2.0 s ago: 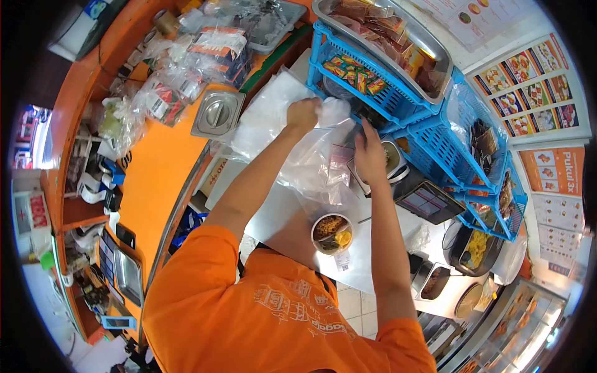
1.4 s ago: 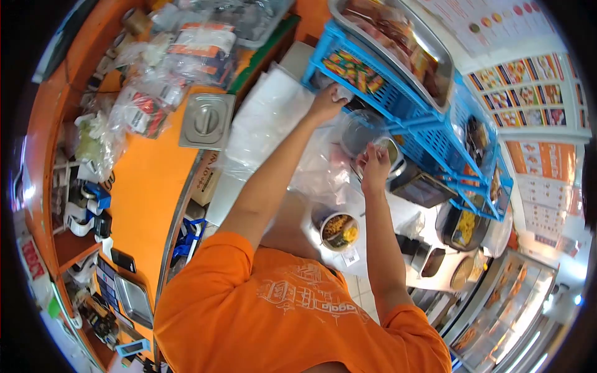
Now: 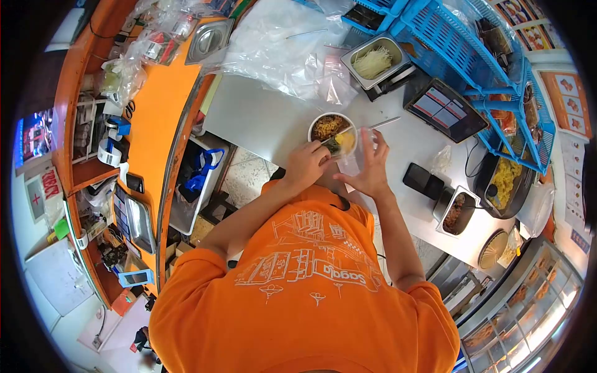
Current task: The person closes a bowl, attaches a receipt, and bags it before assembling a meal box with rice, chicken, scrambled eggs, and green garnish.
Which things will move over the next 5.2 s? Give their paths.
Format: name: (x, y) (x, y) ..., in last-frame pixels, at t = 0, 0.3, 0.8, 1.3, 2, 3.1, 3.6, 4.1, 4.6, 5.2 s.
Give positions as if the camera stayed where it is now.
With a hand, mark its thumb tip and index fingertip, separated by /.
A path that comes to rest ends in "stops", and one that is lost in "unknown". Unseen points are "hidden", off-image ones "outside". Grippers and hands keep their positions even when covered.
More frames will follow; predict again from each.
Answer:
paper food bowl: (333, 135) (333, 135) (330, 137) (330, 134) (324, 157) (332, 156) (348, 151) stops
clear round lid: (353, 160) (330, 137) (330, 136) (330, 132) (324, 155) (332, 154) (348, 151) stops
printed paper receipt: hidden hidden hidden hidden hidden (372, 203) (342, 136) (328, 150) (337, 166) (331, 176)
left hand: (330, 162)/(326, 157) (313, 153)/(310, 149) (311, 143)/(309, 129) (310, 138)/(311, 126) (329, 128)/(320, 131) (350, 174)/(362, 159) (340, 146)/(342, 135) (333, 158)/(338, 152) (343, 166)/(346, 161) (330, 174)/(333, 180)
right hand: (335, 176)/(364, 128) (319, 168)/(335, 121) (317, 162)/(333, 121) (313, 152)/(345, 113) (339, 138)/(340, 141) (375, 199)/(374, 191) (381, 100)/(379, 104) (370, 95)/(369, 96) (369, 114)/(370, 112) (343, 150)/(346, 146)

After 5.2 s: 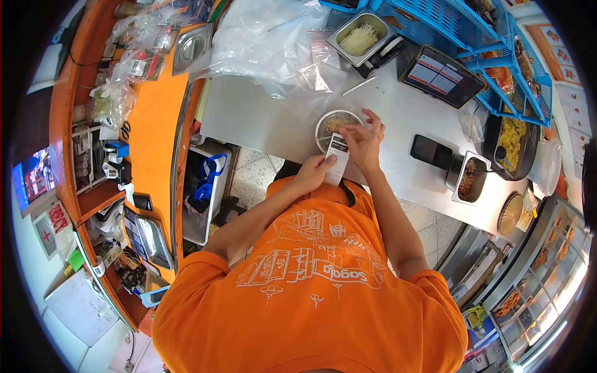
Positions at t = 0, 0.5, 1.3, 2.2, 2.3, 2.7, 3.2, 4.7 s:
printed paper receipt: (337, 159) (345, 146) (342, 135) (342, 135) (342, 135) (342, 135) hidden hidden
clear plastic carrier bag: (294, 73) (294, 73) (345, 130) (427, 121) (420, 127) (377, 170) (422, 169) (277, 99)
left hand: (335, 157)/(340, 164) (343, 152)/(341, 158) (276, 92)/(303, 77) (390, 132)/(397, 126) (393, 144)/(397, 138) (400, 163)/(401, 159) (376, 149)/(376, 131) (249, 76)/(248, 61)
right hand: (345, 131)/(347, 126) (352, 106)/(356, 105) (379, 106)/(346, 69) (460, 135)/(448, 90) (449, 141)/(449, 101) (405, 174)/(407, 176) (473, 175)/(478, 184) outside/(334, 1)

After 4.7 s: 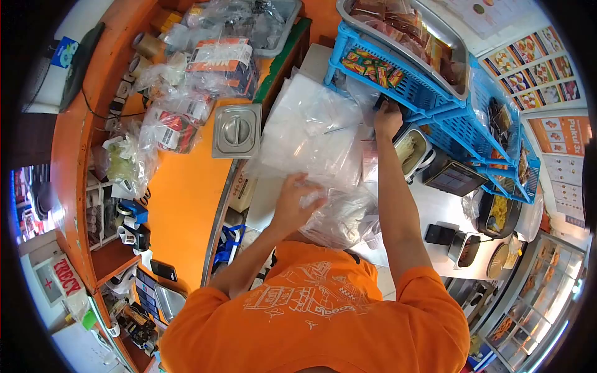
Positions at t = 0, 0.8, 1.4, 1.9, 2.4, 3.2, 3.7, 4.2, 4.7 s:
paper food bowl: (369, 228) (369, 228) (391, 234) (398, 227) (398, 240) (395, 243) (399, 247) (387, 240) (399, 248)
clear round lid: (395, 231) (395, 231) (390, 230) (395, 224) (395, 227) (396, 242) (399, 247) (387, 239) (400, 247)
printed paper receipt: hidden hidden (386, 247) (391, 239) (399, 231) (393, 253) (396, 250) (386, 242) (400, 251)
clear plastic carrier bag: (338, 213) (336, 214) (334, 224) (353, 225) (384, 234) (396, 252) (397, 239) (385, 221) (395, 231)
left hand: (324, 198)/(322, 181) (326, 201)/(321, 197) (297, 217)/(303, 202) (318, 220)/(325, 201) (362, 236)/(363, 211) (367, 258)/(374, 244) (387, 252)/(404, 225) (387, 226)/(388, 221) (402, 238)/(402, 226)
right hand: (379, 101)/(383, 105) (347, 171)/(347, 160) (381, 241)/(383, 220) (391, 244)/(404, 209) (404, 250)/(407, 208) (394, 259)/(427, 231) (439, 265)/(448, 250) (423, 200)/(427, 197) (430, 239)/(436, 220)

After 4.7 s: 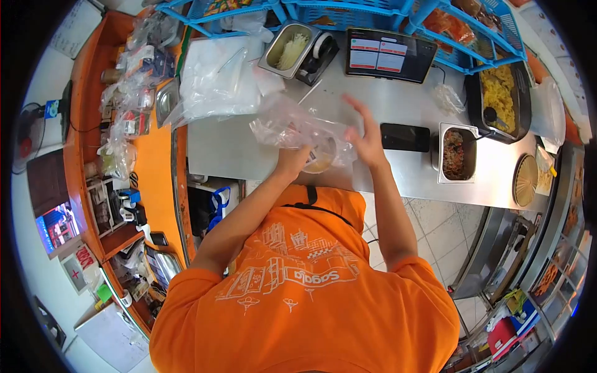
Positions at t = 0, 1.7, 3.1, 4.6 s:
paper food bowl: (316, 153) (307, 140) (286, 131) (286, 142)
clear round lid: (316, 152) (307, 138) (286, 130) (286, 142)
printed paper receipt: (311, 155) hidden (289, 125) (294, 126)
clear plastic carrier bag: (300, 132) (317, 177) (285, 124) (284, 118)
left hand: (314, 139)/(310, 125) (260, 188)/(258, 129) (283, 138)/(280, 129) (285, 139)/(285, 133)
right hand: (343, 127)/(349, 102) (312, 138)/(316, 138) (308, 70)/(310, 69) (289, 142)/(289, 142)

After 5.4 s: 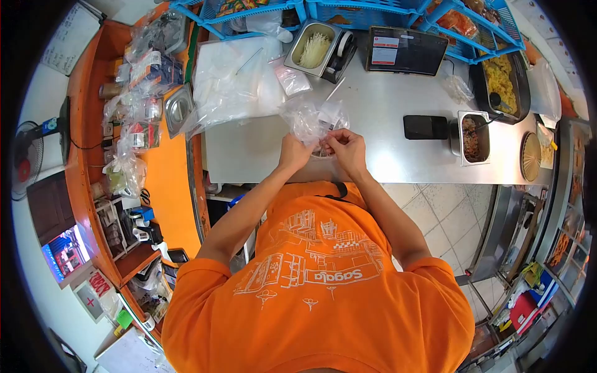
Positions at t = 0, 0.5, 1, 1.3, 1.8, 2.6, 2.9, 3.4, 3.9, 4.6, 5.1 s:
paper food bowl: (323, 139) (321, 140) (321, 140) (323, 139) (323, 137) (331, 130) (252, 152) (150, 178) (133, 172) hidden hidden
clear round lid: (323, 138) (321, 139) (321, 139) (323, 138) (323, 136) (331, 129) (252, 150) (150, 176) (133, 171) hidden hidden
printed paper receipt: (327, 120) (327, 122) (327, 122) (328, 118) (337, 132) hidden hidden hidden hidden hidden hidden
clear plastic carrier bag: (315, 121) (313, 118) (314, 116) (315, 119) (321, 127) (334, 129) (237, 151) (145, 178) (128, 174) hidden hidden
small clear plastic pouch: hidden hidden hidden hidden hidden (287, 78) (279, 75) (260, 46) (243, 58) (489, 186) (514, 178)
left hand: (319, 138)/(312, 134) (320, 137)/(313, 135) (320, 135)/(316, 138) (316, 139)/(312, 136) (318, 143)/(319, 132) (329, 137)/(328, 116) (253, 161)/(251, 148) (161, 183)/(145, 193) (244, 64)/(247, 51) (499, 184)/(495, 181) (522, 176)/(516, 178)
right hand: (328, 135)/(328, 137) (325, 138)/(325, 139) (326, 138)/(326, 141) (324, 138)/(325, 139) (335, 140)/(332, 133) (343, 128)/(349, 123) (278, 91)/(288, 90) (249, 45)/(254, 44) (248, 60)/(245, 57) (494, 184)/(492, 190) (516, 177)/(515, 180)

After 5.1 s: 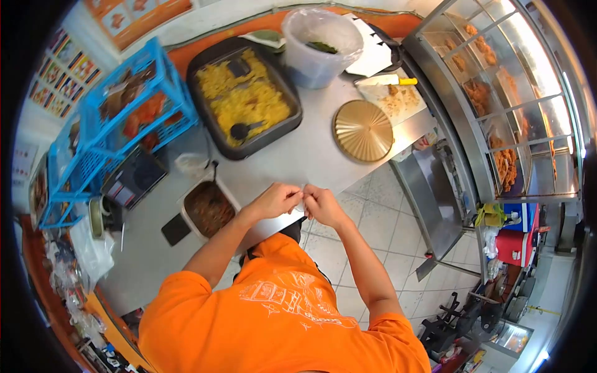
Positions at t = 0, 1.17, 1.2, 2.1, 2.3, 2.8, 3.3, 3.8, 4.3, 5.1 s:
red cardboard meal box: hidden (399, 62) (403, 63) (396, 57) (386, 39) (432, 34) (394, 93) (350, 134) (386, 184) (354, 126)
stack of flat box blanks: (370, 48) (413, 107) (415, 106) (391, 59) (383, 41) (380, 45) (376, 49) stops
left hand: (302, 195)/(294, 204) (400, 81)/(396, 78) (405, 84)/(401, 81) (376, 54)/(365, 38) (366, 36)/(358, 20) (437, 39)/(427, 34) (414, 94)/(404, 84) (382, 174)/(372, 163) (392, 208)/(358, 173) (375, 148)/(358, 142)
right hand: (303, 198)/(305, 202) (423, 132)/(423, 108) (429, 132)/(427, 104) (407, 51)/(409, 44) (398, 37)/(402, 33) (445, 59)/(448, 58) (432, 98)/(430, 84) (398, 157)/(386, 136) (394, 183)/(384, 172) (380, 150)/(391, 113)

